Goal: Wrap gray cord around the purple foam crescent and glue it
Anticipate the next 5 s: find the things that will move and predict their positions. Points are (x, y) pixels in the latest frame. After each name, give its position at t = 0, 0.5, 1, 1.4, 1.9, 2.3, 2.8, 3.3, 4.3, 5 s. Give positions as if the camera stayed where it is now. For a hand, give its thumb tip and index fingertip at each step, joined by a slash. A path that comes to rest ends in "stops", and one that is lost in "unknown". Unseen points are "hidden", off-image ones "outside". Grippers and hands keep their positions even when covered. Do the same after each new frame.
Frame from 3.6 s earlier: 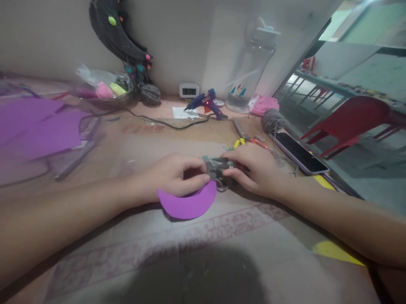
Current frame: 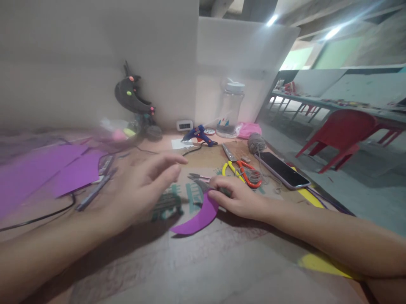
purple foam crescent partly wrapped in gray cord: (206, 216) (195, 220) (196, 226) (197, 231) (204, 229) (202, 222) (209, 219) (201, 216) stops
left hand: (174, 170)/(181, 166) (199, 195)/(198, 201) (200, 198)/(199, 194) (200, 197)/(198, 203) (192, 181)/(193, 186) (201, 194)/(198, 201) (202, 198)/(204, 196) (199, 192)/(204, 195) (199, 191)/(197, 200) (198, 196)/(197, 202)
right hand: (209, 193)/(213, 199) (203, 200)/(210, 207) (202, 206)/(211, 211) (200, 211)/(208, 213) (202, 204)/(211, 210) (204, 199)/(209, 205) (207, 192)/(210, 199) (206, 194)/(211, 201) stops

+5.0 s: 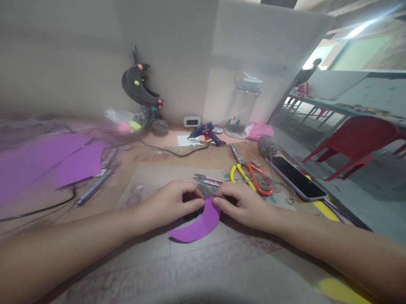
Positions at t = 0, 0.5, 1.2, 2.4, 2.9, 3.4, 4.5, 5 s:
purple foam crescent partly wrapped in gray cord: (206, 224) (205, 225) (202, 234) (194, 237) stops
small metal thread snips: (209, 181) (209, 181) (209, 181) (212, 206) stops
left hand: (205, 202)/(204, 208) (209, 202)/(204, 198) (205, 189)/(197, 205) (199, 189)/(192, 202) (200, 189)/(193, 204) stops
right hand: (213, 201)/(221, 208) (214, 196)/(223, 206) (226, 174)/(220, 174) (215, 208)/(208, 191) (213, 206)/(209, 196) stops

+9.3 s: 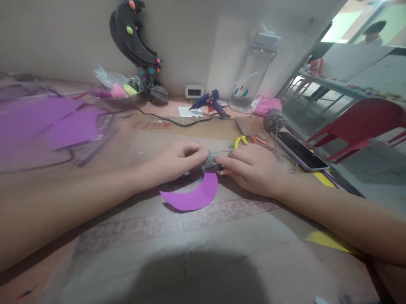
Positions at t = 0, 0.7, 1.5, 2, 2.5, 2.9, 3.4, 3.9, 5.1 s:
purple foam crescent partly wrapped in gray cord: (200, 197) (200, 196) (207, 181) (209, 181) (208, 180) (207, 181) (206, 181) (206, 181) (203, 190)
small metal thread snips: (217, 168) (216, 168) (239, 167) (239, 169) (239, 168) (237, 173) (235, 174) (235, 175) (229, 170)
left hand: (208, 155)/(200, 168) (209, 155)/(200, 169) (215, 161)/(206, 167) (209, 160)/(202, 171) (210, 161)/(205, 167) (205, 164)/(207, 168) (207, 163)/(207, 168) (206, 164)/(209, 169) (212, 152)/(201, 168)
right hand: (221, 170)/(217, 163) (220, 171)/(217, 163) (221, 168)/(225, 175) (220, 169)/(227, 176) (221, 168)/(227, 175) (218, 172)/(225, 178) (219, 172)/(228, 179) (219, 173)/(229, 179) (224, 186)/(219, 165)

